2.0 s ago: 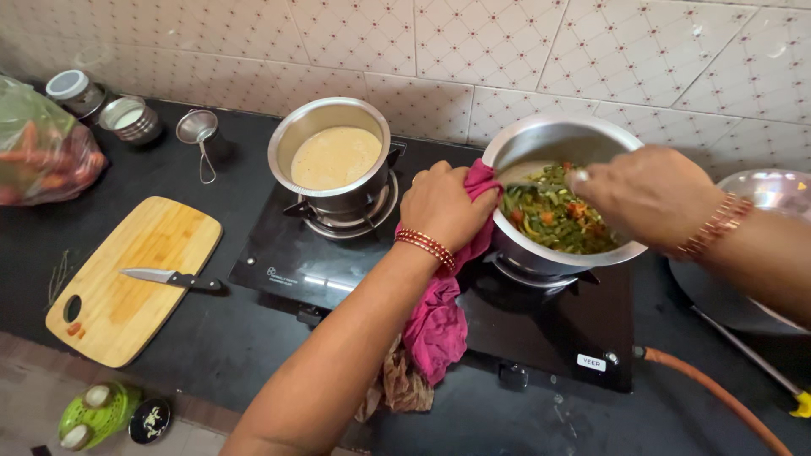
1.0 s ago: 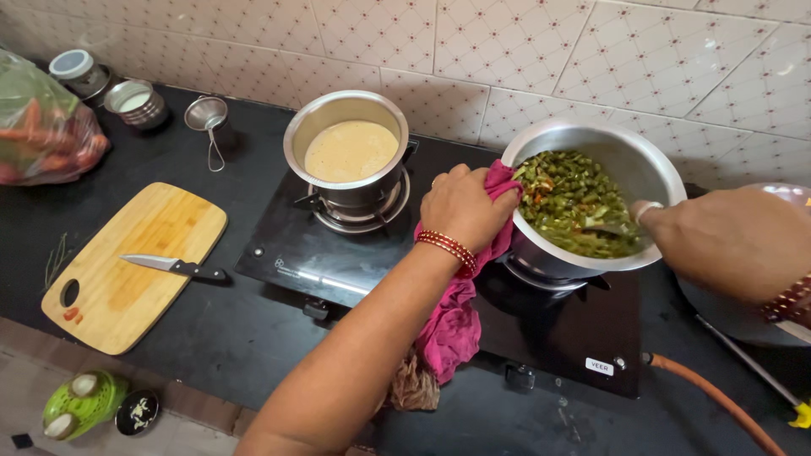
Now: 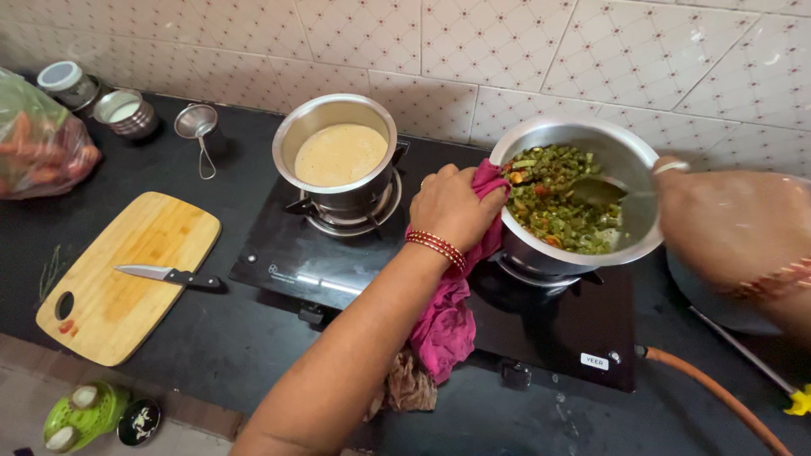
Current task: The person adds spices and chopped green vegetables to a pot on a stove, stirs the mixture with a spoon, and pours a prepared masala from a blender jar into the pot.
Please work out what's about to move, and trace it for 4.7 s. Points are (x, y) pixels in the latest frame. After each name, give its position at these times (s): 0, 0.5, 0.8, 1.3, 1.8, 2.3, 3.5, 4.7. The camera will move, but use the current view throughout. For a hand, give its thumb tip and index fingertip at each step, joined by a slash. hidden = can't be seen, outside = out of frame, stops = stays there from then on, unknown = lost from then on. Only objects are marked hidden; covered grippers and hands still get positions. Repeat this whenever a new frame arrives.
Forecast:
metal spoon: (621, 193) (561, 204) (637, 225) (611, 183) (571, 149) (636, 209) (640, 204) (646, 237)
pink cloth: (447, 304) (445, 305) (446, 304) (447, 306) (445, 308) (445, 307) (445, 305) (618, 436)
left hand: (505, 195)/(482, 187) (501, 195)/(481, 190) (506, 194)/(485, 189) (505, 195)/(483, 191) (506, 195)/(484, 189) (502, 194)/(482, 189) (499, 192)/(483, 179) outside
right hand: (661, 205)/(664, 195) (631, 208)/(618, 197) (687, 209)/(674, 206) (689, 191)/(670, 174) (607, 157)/(597, 142) (675, 183)/(670, 179) (667, 208)/(680, 211) outside

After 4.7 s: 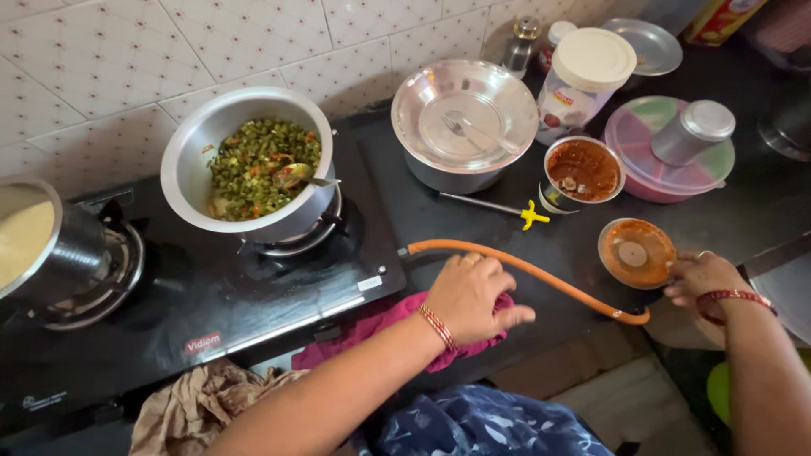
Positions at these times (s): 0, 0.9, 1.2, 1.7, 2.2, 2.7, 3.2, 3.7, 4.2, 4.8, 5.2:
pink cloth: (399, 332) (355, 317) stops
clear plastic blender lid: (637, 253) (323, 111) (173, 74) (177, 44) (157, 26) (141, 74) (163, 91) (157, 69) (168, 61) (183, 106) (166, 112)
left hand: (526, 323)/(501, 296) (204, 50)/(342, 74) (141, 39)/(169, 9) (200, 63)/outside outside (83, 42)/(139, 23) (90, 45)/(178, 50) (134, 59)/(164, 9) (155, 84)/outside (178, 87)/(180, 49) (130, 89)/(152, 68)
right hand: (672, 267)/(671, 259) (349, 56)/(312, 24) outside outside/(182, 10) (163, 70)/(166, 72) (234, 115)/(237, 108) (182, 51)/(193, 23) (169, 26)/(193, 28) (210, 109)/(210, 116) (216, 86)/(215, 74) (241, 107)/(252, 116)

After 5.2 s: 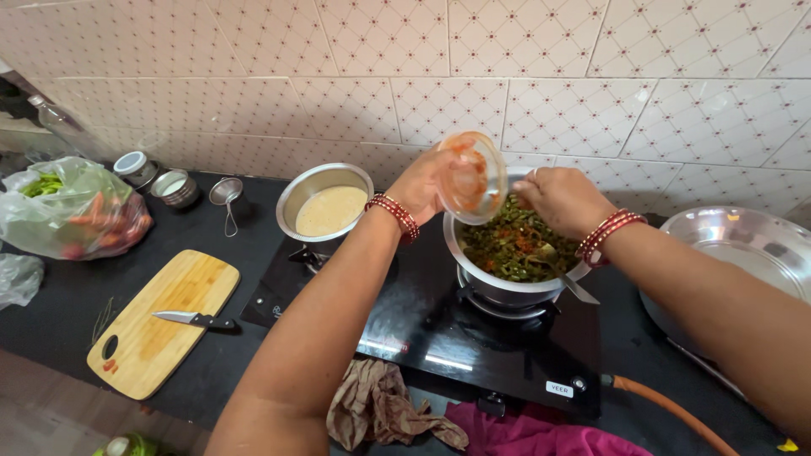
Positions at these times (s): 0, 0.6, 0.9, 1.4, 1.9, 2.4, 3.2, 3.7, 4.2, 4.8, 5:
clear plastic blender lid: (471, 177) (488, 193) (483, 177) (506, 139) (500, 148) (482, 197) (510, 152) (517, 150) (482, 165) (488, 167) (499, 168)
left hand: (462, 157)/(477, 143) (482, 162)/(482, 151) (470, 136)/(478, 144) (479, 110)/(505, 111) (472, 106)/(504, 113) (485, 131)/(504, 147) (499, 143)/(507, 123) (510, 135)/(523, 124) (467, 140)/(481, 122) (462, 136)/(483, 122) (480, 143)/(493, 126)
right hand: (519, 189)/(522, 197) (512, 184)/(524, 208) (510, 187)/(520, 215) (494, 183)/(484, 140) (510, 223)/(469, 180) (511, 201)/(489, 172) (520, 195)/(502, 176) (528, 203)/(511, 188) (526, 211)/(520, 205) (541, 214)/(486, 176) (542, 202)/(506, 187)

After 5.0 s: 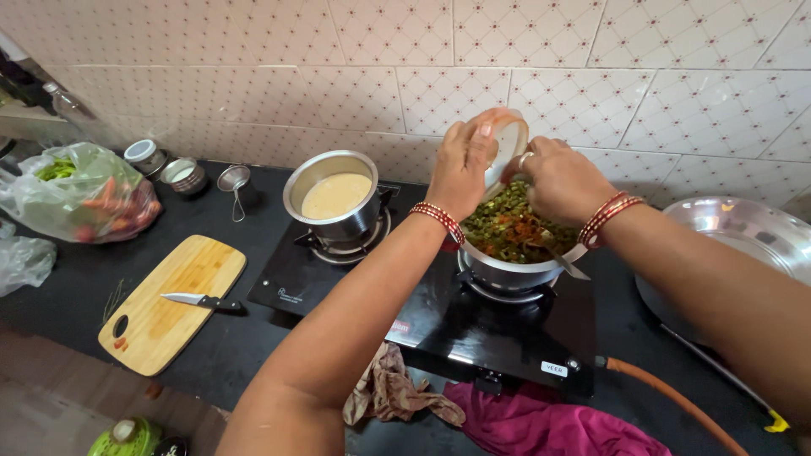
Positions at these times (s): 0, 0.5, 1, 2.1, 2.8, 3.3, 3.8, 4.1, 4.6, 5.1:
clear plastic blender lid: (499, 152) (485, 148) (506, 157) (493, 135) (497, 156) (499, 164) (263, 275) (231, 389) (245, 362) (335, 392)
left hand: (482, 127)/(495, 111) (462, 124)/(476, 110) (487, 131)/(501, 120) (466, 131)/(476, 102) (475, 131)/(491, 113) (471, 139)/(495, 125) (199, 266)/(244, 249) (185, 399)/(211, 391) (190, 379)/(215, 379) (674, 372)/(699, 373)
right hand: (541, 187)/(507, 173) (537, 208)/(515, 186) (521, 128)/(522, 121) (547, 205)/(519, 185) (538, 156)/(493, 131) (540, 180)/(523, 167) (539, 221)/(535, 196) (570, 198)/(542, 173) outside outside

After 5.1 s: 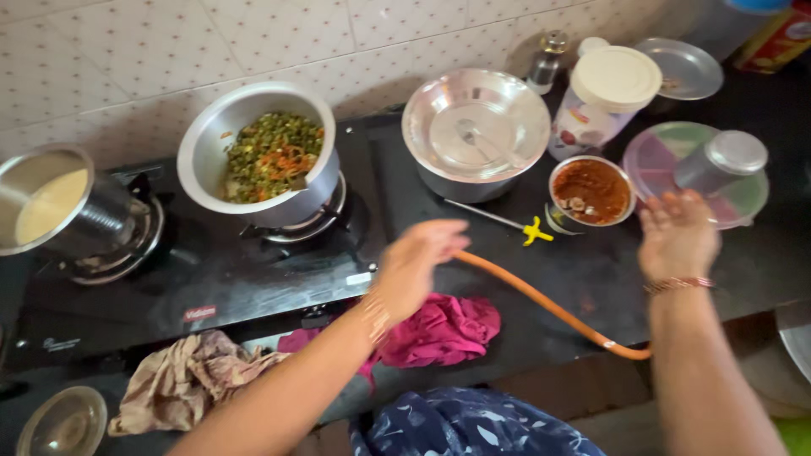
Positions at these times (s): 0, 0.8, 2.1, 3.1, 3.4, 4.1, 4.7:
steel blender jar: (588, 196) (628, 228) (209, 106) (187, 89) (190, 95) (161, 78) (172, 55)
left hand: (431, 240)/(452, 233) (561, 195)/(556, 180) (150, 21)/(156, 56) outside/(134, 32) (137, 7)/(137, 40) outside/(102, 32) outside/(119, 17)
right hand: (696, 196)/(686, 193) (666, 216)/(676, 174) (189, 84)/(199, 95) (247, 129)/(239, 118) (250, 97)/(223, 81) (260, 111)/(269, 98) (242, 118)/(234, 121)

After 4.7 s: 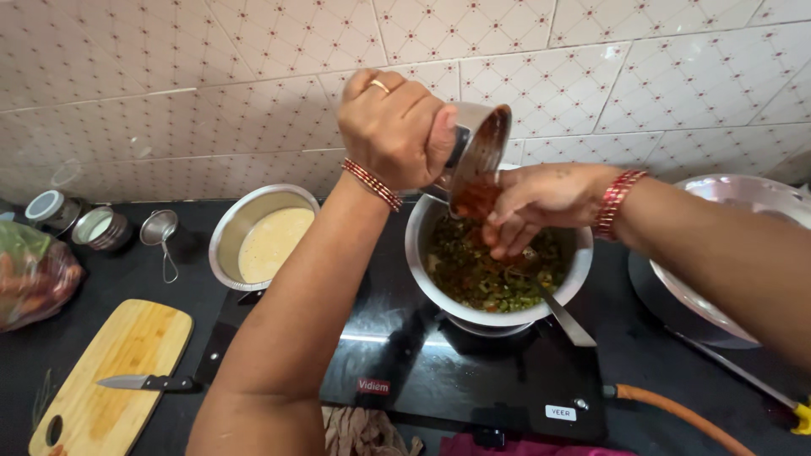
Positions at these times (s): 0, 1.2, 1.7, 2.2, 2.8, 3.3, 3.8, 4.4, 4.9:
steel blender jar: (469, 158) (452, 169) (466, 187) (466, 205) (431, 180) (454, 191) (471, 167) (493, 136) (475, 153)
left hand: (448, 105)/(434, 118) (403, 99)/(402, 123) (440, 104)/(430, 130) (512, 126)/(473, 144) (388, 91)/(379, 118) (423, 93)/(409, 124) (428, 96)/(420, 120) (473, 84)/(455, 104) (461, 97)/(444, 112)
right hand: (492, 216)/(466, 206) (442, 170)/(444, 163) (455, 268)/(448, 235) (487, 252)/(488, 244) (534, 218)/(476, 185) (506, 205)/(499, 183) (498, 222)/(461, 167) (472, 186)/(484, 153) (480, 228)/(443, 208)

